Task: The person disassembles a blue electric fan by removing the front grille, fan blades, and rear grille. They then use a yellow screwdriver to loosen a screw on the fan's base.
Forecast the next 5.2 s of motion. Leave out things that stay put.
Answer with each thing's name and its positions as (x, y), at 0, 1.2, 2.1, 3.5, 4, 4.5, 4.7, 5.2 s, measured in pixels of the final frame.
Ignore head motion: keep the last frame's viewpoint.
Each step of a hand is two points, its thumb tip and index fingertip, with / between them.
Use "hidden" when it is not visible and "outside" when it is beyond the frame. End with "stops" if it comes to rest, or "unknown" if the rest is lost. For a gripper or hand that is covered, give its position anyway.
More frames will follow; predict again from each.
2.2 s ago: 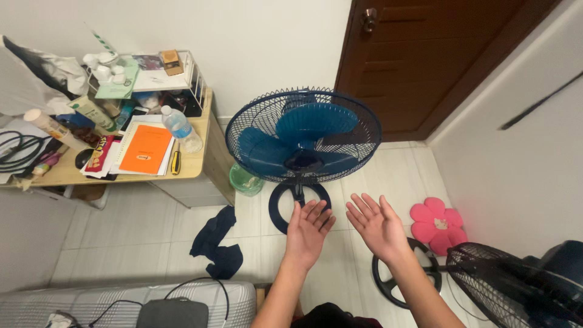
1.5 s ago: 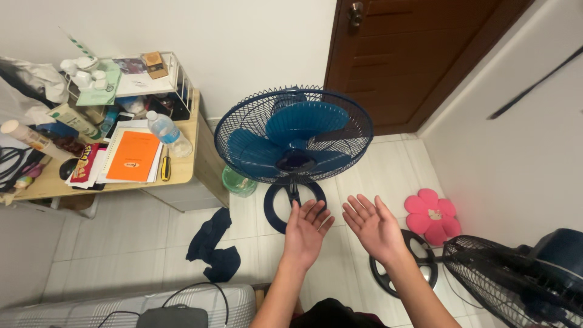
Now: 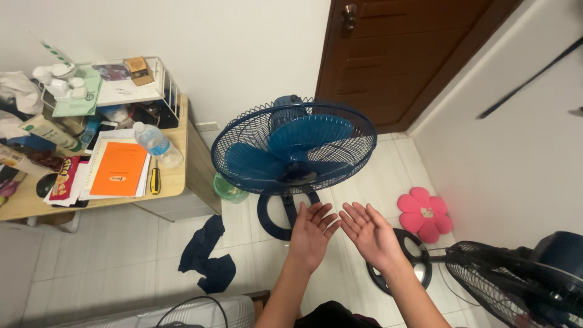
blue wire front fan grille: (297, 162) (297, 162) (300, 162) (301, 180) (310, 178) (291, 166) (295, 170) (290, 165)
blue standing fan with rear grille: (292, 130) (292, 130) (295, 139) (292, 152) (296, 148) (277, 144) (277, 146) (272, 142)
left hand: (301, 205)/(320, 207) (256, 181)/(262, 185) (318, 123)/(308, 112) (200, 172)/(205, 173) (214, 182)/(218, 185) (223, 192)/(225, 195) (232, 192)/(230, 195) (240, 192)/(239, 191)
right hand: (370, 206)/(354, 206) (390, 172)/(384, 169) (369, 160)/(359, 170) (385, 165)/(374, 172) (382, 188)/(381, 185) (187, 195)/(176, 186) (185, 193)/(179, 188) (185, 179)/(179, 172)

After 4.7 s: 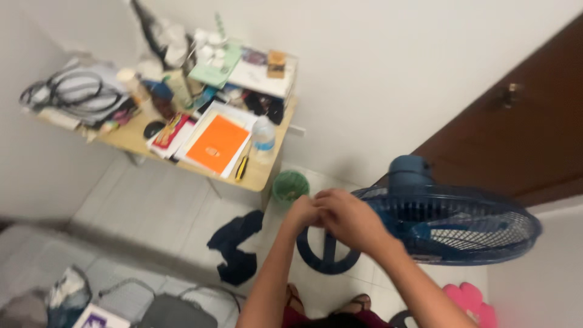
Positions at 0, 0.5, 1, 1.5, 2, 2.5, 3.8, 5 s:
blue wire front fan grille: (433, 235) (430, 229) (426, 231) (430, 228) (416, 232) (396, 236) (362, 203) (407, 206)
blue standing fan with rear grille: (414, 199) (411, 193) (409, 194) (418, 193) (403, 196) (390, 199) (386, 167) (397, 185)
left hand: (327, 214)/(321, 214) (332, 215)/(329, 214) (323, 202)/(324, 203) (319, 194)/(327, 203) (301, 208)/(322, 203) (296, 209)/(311, 207) (319, 187)/(317, 183) (308, 178)/(315, 173)
right hand: (321, 214)/(314, 205) (331, 201)/(325, 191) (326, 201)/(320, 194) (363, 284)/(357, 283) (377, 233)/(365, 224) (392, 243)/(381, 234) (398, 245)/(396, 232) (435, 212)/(411, 203)

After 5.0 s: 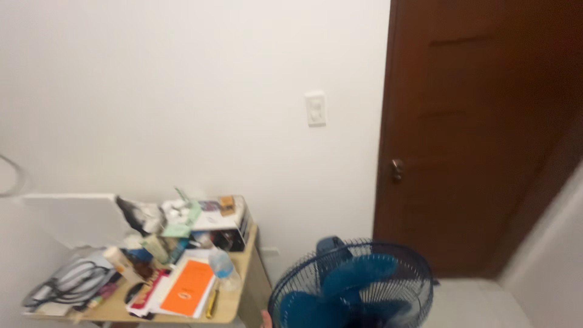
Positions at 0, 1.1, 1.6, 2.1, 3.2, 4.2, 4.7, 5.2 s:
blue wire front fan grille: (353, 296) outside outside outside outside hidden hidden hidden
left hand: (260, 298)/(269, 291) outside outside outside outside unknown
right hand: (386, 293)/(365, 292) outside outside outside outside outside outside outside

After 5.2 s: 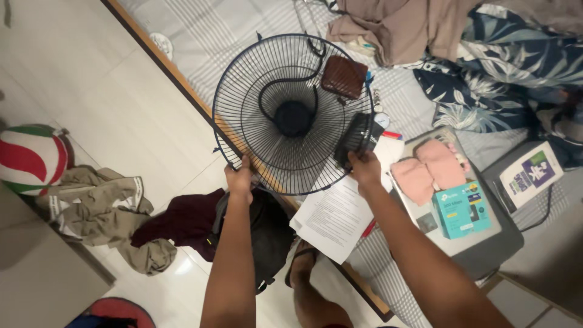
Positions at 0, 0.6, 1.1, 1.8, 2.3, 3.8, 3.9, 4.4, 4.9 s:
blue wire front fan grille: (293, 117) (325, 165) hidden hidden hidden hidden hidden hidden hidden
left hand: (245, 157)/(235, 161) (402, 313)/(424, 314) outside outside unknown
right hand: (351, 154)/(356, 151) outside outside outside outside outside outside outside outside

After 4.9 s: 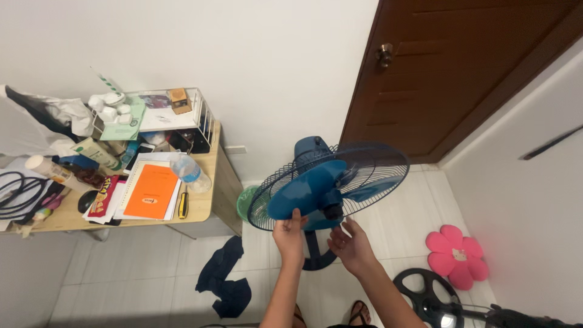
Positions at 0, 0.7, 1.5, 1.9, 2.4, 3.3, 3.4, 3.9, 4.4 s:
small dark blade lock cap: (333, 211) (335, 212) (333, 211) (334, 213) (334, 212) (332, 213) (331, 214) (330, 255) (331, 241)
left hand: (296, 208)/(298, 208) (299, 209)/(300, 207) (316, 215)/(314, 213) (322, 205)/(323, 210) (323, 208)/(322, 211) (319, 207)/(320, 209) (318, 208)/(319, 210) (309, 226)/(311, 223) (308, 235)/(315, 234)
right hand: (348, 218)/(339, 222) (346, 211)/(335, 213) (347, 216)/(339, 213) (354, 219)/(348, 214) (352, 214)/(345, 213) (347, 217)/(343, 212) (346, 220)/(342, 214) (333, 231)/(326, 228) (338, 235)/(327, 234)

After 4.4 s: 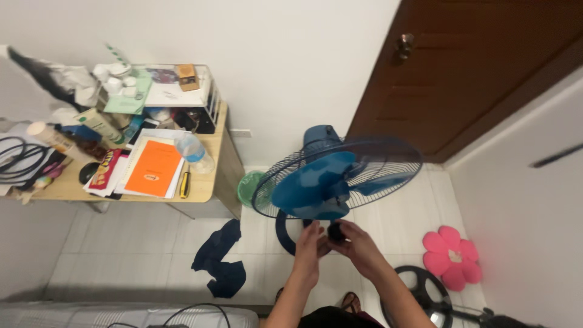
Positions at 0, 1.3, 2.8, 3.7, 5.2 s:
blue three-blade fan propeller: (335, 189) (335, 189) (335, 189) (335, 189) (338, 214)
small dark blade lock cap: (336, 231) outside outside hidden hidden
left hand: (314, 224)/(321, 224) outside outside outside (321, 230)/(315, 224)
right hand: (345, 226)/(333, 225) outside outside (188, 288)/(178, 296) (339, 233)/(340, 224)

